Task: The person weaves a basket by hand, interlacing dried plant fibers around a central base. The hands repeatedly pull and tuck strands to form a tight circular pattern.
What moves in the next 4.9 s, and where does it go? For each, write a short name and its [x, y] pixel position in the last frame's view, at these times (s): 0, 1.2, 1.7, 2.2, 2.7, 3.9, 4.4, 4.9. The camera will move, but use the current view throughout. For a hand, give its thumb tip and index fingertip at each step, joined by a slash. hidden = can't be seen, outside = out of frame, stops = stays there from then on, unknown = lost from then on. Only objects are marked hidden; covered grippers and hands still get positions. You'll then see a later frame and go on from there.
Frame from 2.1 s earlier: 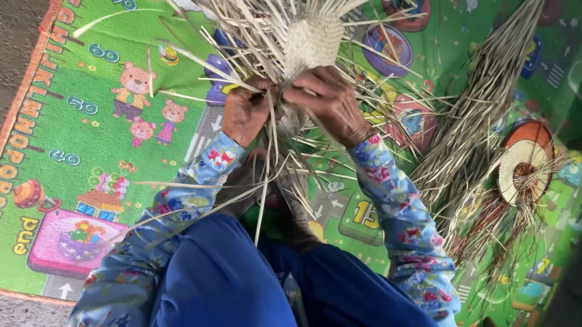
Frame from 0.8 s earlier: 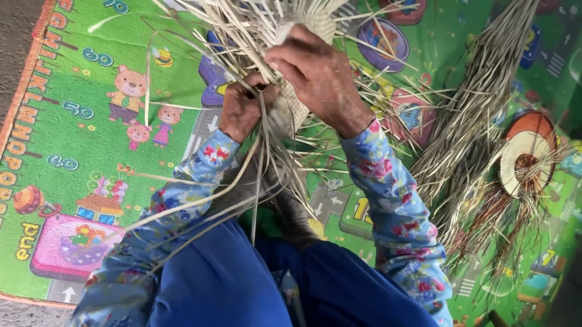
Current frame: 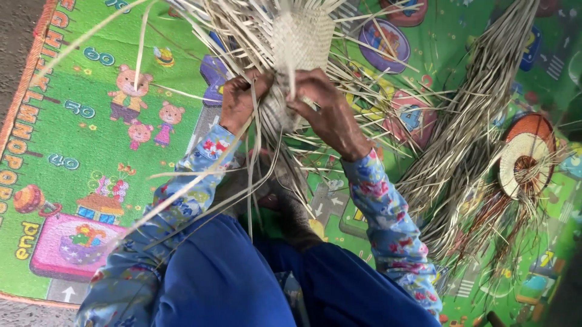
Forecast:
partly woven pale straw basket: [295, 64] [294, 70] [293, 64] [297, 64] [303, 79] [300, 83] [300, 77] [292, 78]
left hand: [275, 74]/[269, 93] outside/[191, 12] [271, 73]/[264, 98] [284, 63]/[255, 91] [300, 83]/[287, 88] [295, 80]/[297, 70] [289, 79]/[293, 72] [278, 86]/[288, 74]
right hand: [288, 104]/[291, 102] [315, 97]/[313, 76] [321, 96]/[319, 83] [335, 88]/[335, 73] [311, 62]/[297, 59] [332, 23]/[303, 10] [378, 34]/[370, 23] [306, 63]/[290, 58]

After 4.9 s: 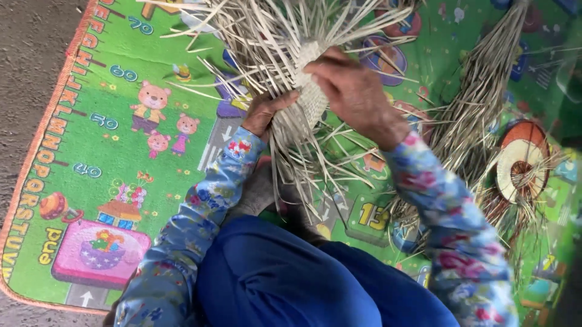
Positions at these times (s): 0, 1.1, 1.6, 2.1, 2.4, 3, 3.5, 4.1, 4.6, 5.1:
left hand: [293, 96]/[300, 86] [294, 79]/[269, 60] [280, 78]/[265, 59] [262, 166]/[280, 156] [274, 91]/[268, 102] [272, 106]/[273, 104] [278, 102]/[280, 97] [274, 105]/[277, 102] [277, 103]/[283, 103] [271, 106]/[278, 116]
right hand: [318, 76]/[304, 72] [288, 76]/[286, 84] [291, 67]/[282, 64] [292, 78]/[290, 75] [292, 82]/[293, 79] [307, 115]/[307, 83] [282, 107]/[275, 100] [277, 99]/[283, 97] [277, 98]/[284, 98] [276, 100]/[279, 102]

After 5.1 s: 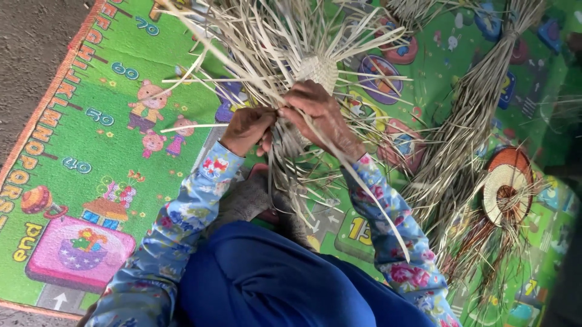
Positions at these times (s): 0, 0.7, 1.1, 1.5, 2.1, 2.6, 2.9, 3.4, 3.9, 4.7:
left hand: [273, 114]/[279, 124] [279, 122]/[281, 129] [271, 113]/[275, 116] [278, 119]/[280, 123] [273, 124]/[279, 127] [279, 107]/[273, 119] [273, 119]/[266, 132] [268, 117]/[265, 121] [271, 109]/[273, 110] [276, 111]/[271, 119]
right hand: [279, 109]/[282, 111] [272, 114]/[275, 115] [281, 120]/[285, 124] [286, 113]/[271, 114] [286, 122]/[284, 125] [280, 108]/[277, 108] [277, 110]/[276, 108] [283, 121]/[283, 120] [282, 113]/[279, 108] [289, 114]/[284, 110]

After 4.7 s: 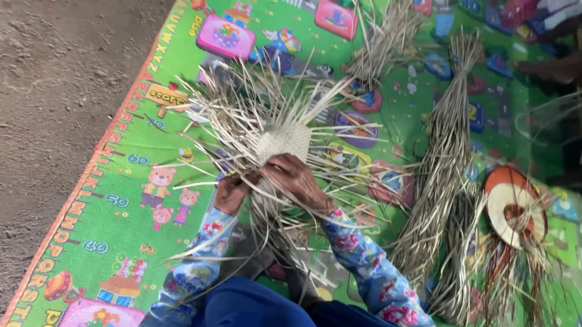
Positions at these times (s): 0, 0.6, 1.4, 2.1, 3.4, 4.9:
partly woven pale straw basket: [279, 162] [280, 160] [282, 158] [284, 158] [284, 152] [286, 144]
left hand: [260, 172]/[258, 179] [258, 175]/[257, 172] [262, 171]/[259, 168] [266, 163]/[267, 159] [255, 128]/[250, 138] [277, 145]/[275, 145]
right hand: [266, 173]/[262, 171] [264, 180]/[263, 174] [262, 155]/[252, 151] [269, 154]/[266, 152] [292, 162]/[286, 170] [286, 153]/[266, 145]

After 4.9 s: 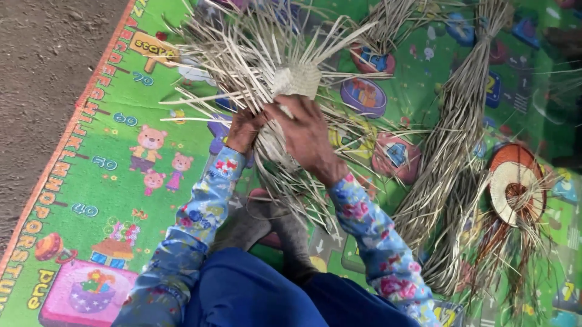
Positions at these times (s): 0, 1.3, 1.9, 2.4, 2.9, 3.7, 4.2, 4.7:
left hand: [279, 108]/[276, 109] [270, 93]/[243, 75] [261, 110]/[243, 97] [257, 107]/[258, 113] [260, 117]/[263, 120] [270, 118]/[271, 117] [271, 119]/[276, 115] [272, 122]/[272, 117]
right hand: [289, 118]/[266, 108] [234, 146]/[226, 140] [275, 100]/[274, 95] [276, 103]/[275, 99] [301, 126]/[312, 124] [279, 118]/[268, 99] [274, 110]/[266, 103] [277, 113]/[270, 111]

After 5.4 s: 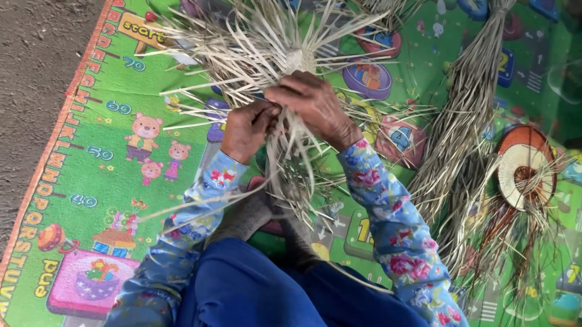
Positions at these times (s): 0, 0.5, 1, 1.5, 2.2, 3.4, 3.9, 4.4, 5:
left hand: [271, 108]/[278, 109] [266, 104]/[276, 112] [265, 111]/[277, 100] [267, 107]/[272, 107] [270, 104]/[269, 109] [266, 97]/[268, 102] [276, 100]/[271, 101] [235, 87]/[241, 105] [276, 70]/[268, 81]
right hand: [271, 101]/[265, 94] [279, 117]/[273, 113] [278, 107]/[275, 102] [280, 111]/[273, 104] [284, 120]/[285, 121] [287, 124]/[283, 120] [280, 129]/[288, 138] [281, 126]/[280, 137] [272, 137]/[286, 138]

